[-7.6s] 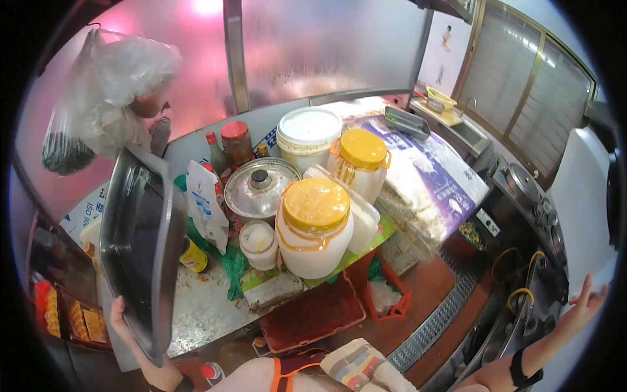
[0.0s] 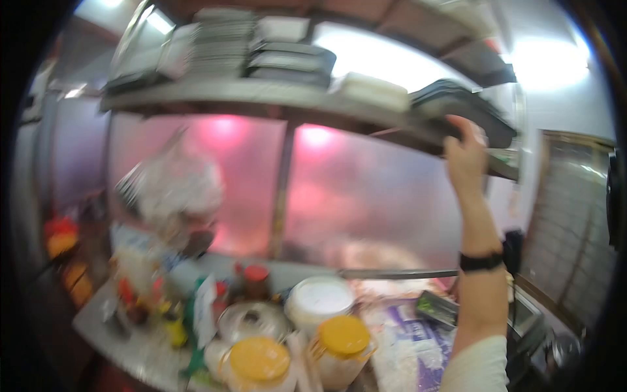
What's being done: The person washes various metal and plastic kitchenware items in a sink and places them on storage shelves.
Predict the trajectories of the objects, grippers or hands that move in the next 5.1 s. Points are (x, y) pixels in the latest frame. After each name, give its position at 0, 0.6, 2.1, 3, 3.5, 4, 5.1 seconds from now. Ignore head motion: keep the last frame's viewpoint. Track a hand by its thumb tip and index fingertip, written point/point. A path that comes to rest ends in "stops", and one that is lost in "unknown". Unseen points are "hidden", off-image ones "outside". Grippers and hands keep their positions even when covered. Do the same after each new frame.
right hand: (446, 154)/(444, 132) outside unknown

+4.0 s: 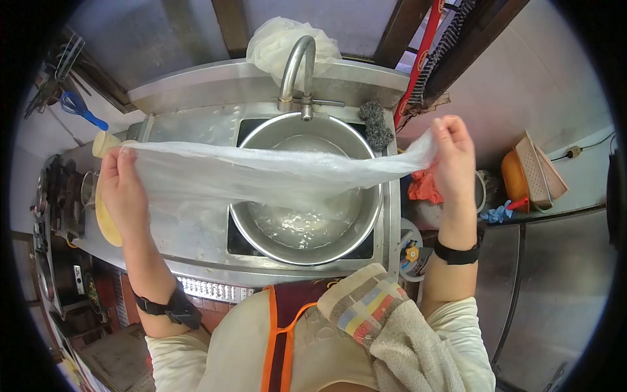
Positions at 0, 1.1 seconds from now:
thin white mesh cloth: (284, 176) (301, 196)
left hand: (126, 148)/(134, 154) (267, 186)/(267, 186)
right hand: (437, 122)/(437, 127) (335, 197)/(335, 199)

